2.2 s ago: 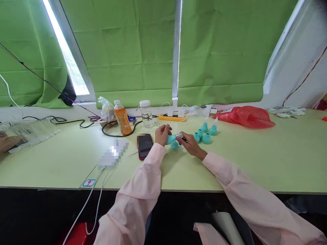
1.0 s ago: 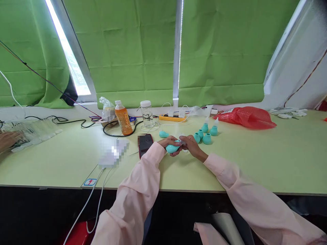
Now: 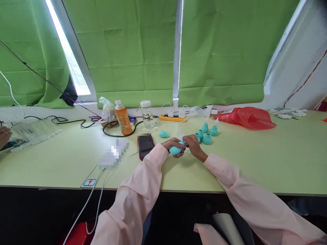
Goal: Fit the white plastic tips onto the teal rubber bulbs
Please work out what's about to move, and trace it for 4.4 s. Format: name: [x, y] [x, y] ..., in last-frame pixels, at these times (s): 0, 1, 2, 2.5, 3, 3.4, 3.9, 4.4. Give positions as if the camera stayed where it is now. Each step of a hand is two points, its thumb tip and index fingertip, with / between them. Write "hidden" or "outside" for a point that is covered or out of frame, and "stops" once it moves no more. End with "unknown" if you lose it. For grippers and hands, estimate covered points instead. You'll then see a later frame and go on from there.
teal rubber bulb: [205, 128] [205, 128] [205, 128] [203, 128] [204, 118] [182, 149] [185, 148] [194, 156]
teal rubber bulb: [214, 131] [214, 131] [214, 131] [212, 129] [216, 118] [189, 149] [194, 148] [204, 154]
white plastic tip: [206, 120] [206, 120] [206, 120] [205, 121] [210, 107] [180, 146] [185, 144] [188, 147]
white plastic tip: [216, 122] [216, 122] [216, 122] [213, 122] [220, 112] [186, 146] [191, 143] [194, 145]
left hand: [187, 147]/[182, 151] [170, 139]/[169, 134] unknown
right hand: [184, 138]/[189, 144] [180, 137]/[180, 134] [210, 126]/[228, 117] [205, 126]/[209, 125] [205, 121]/[206, 120] [181, 154]/[181, 151] [184, 151]/[184, 150] [188, 153]/[193, 153]

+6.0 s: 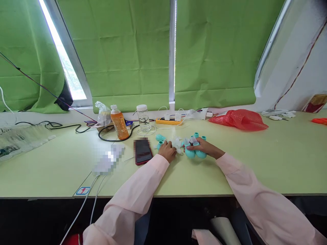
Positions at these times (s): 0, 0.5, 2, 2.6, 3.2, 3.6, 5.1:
teal rubber bulb: [190, 152] [185, 146] [188, 159] [188, 159] [188, 158] [185, 151] [185, 150]
teal rubber bulb: [200, 152] [191, 147] [190, 151] stops
white plastic tip: [186, 143] [181, 146] stops
white plastic tip: [194, 142] [187, 145] [187, 148] stops
left hand: [177, 152]/[177, 150] [180, 150]/[180, 144] [181, 147]/[179, 147] unknown
right hand: [187, 148]/[187, 149] [181, 153]/[182, 150] [181, 148]/[183, 146] stops

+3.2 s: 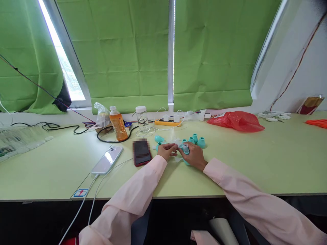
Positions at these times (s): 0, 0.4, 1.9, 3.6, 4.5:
teal rubber bulb: [186, 159] [184, 152] [184, 151] [186, 157] hidden
teal rubber bulb: [188, 152] [187, 152] [188, 152] [191, 154] [200, 153]
white plastic tip: [178, 146] [178, 148] [178, 146] [167, 144] hidden
white plastic tip: [185, 148] [185, 148] [185, 148] [189, 147] [197, 142]
left hand: [180, 146]/[178, 147] [179, 145]/[178, 149] [175, 146]/[175, 148] [170, 138]/[171, 141] [176, 154]/[180, 150]
right hand: [180, 148]/[181, 146] [180, 148]/[182, 146] [180, 148]/[182, 145] [179, 154]/[179, 151] [191, 147]/[192, 144]

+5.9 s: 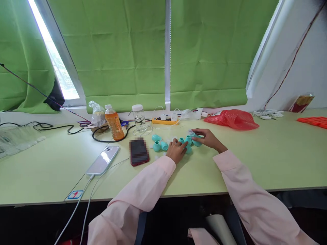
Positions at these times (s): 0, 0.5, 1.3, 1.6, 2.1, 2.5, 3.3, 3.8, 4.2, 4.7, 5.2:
teal rubber bulb: [196, 140] [192, 142] [186, 148] [185, 147] [187, 148] [185, 145] [185, 145] [183, 149] [184, 150] [195, 137] [192, 122]
white plastic tip: [191, 133] [186, 138] [179, 141] [178, 141] [179, 139] [178, 141] [177, 141] [175, 147] [174, 147] [163, 132] hidden
left hand: [187, 150]/[188, 142] [180, 145]/[184, 143] [177, 139]/[177, 139] [177, 140]/[178, 142] [178, 140]/[177, 141] [176, 140]/[176, 142] [172, 138]/[172, 142] [178, 142]/[172, 149] unknown
right hand: [192, 139]/[189, 132] [188, 140]/[187, 139] [182, 141]/[180, 143] [180, 145]/[182, 144] [182, 141]/[182, 144] [181, 143]/[182, 143] [179, 145]/[180, 143] [176, 152]/[178, 150] [178, 153]/[179, 153] [191, 133]/[187, 132] [190, 120]/[190, 118]

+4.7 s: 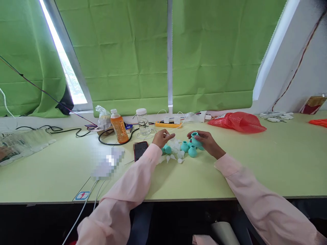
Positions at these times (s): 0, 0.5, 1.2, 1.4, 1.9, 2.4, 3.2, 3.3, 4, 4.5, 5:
teal rubber bulb: [197, 141] [194, 126] [188, 136] stops
left hand: [175, 135]/[169, 138] [170, 145]/[174, 143] [164, 136]/[170, 136] [162, 153]/[167, 153] [170, 184]/[175, 177] [164, 178]/[170, 175] [169, 173]/[170, 163] [172, 171]/[173, 164] [170, 167]/[171, 165] stops
right hand: [193, 136]/[189, 135] [192, 123]/[192, 121] [188, 136]/[187, 134] [189, 133]/[188, 129] [185, 159]/[178, 152] [179, 158]/[176, 158] [179, 171]/[175, 165] [177, 169]/[175, 164] [180, 158]/[174, 154] [179, 157]/[176, 157] [174, 162]/[172, 162]

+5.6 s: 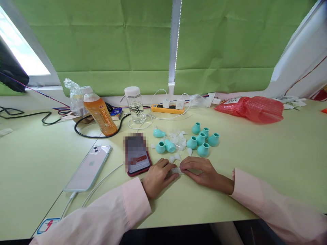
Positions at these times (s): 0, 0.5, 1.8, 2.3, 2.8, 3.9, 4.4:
right hand: [184, 171]/[180, 172] [186, 174]/[179, 176] [182, 173]/[176, 169] [182, 174]/[176, 171] [181, 175]/[175, 167] [183, 180]/[181, 166] [200, 151]/[199, 146]

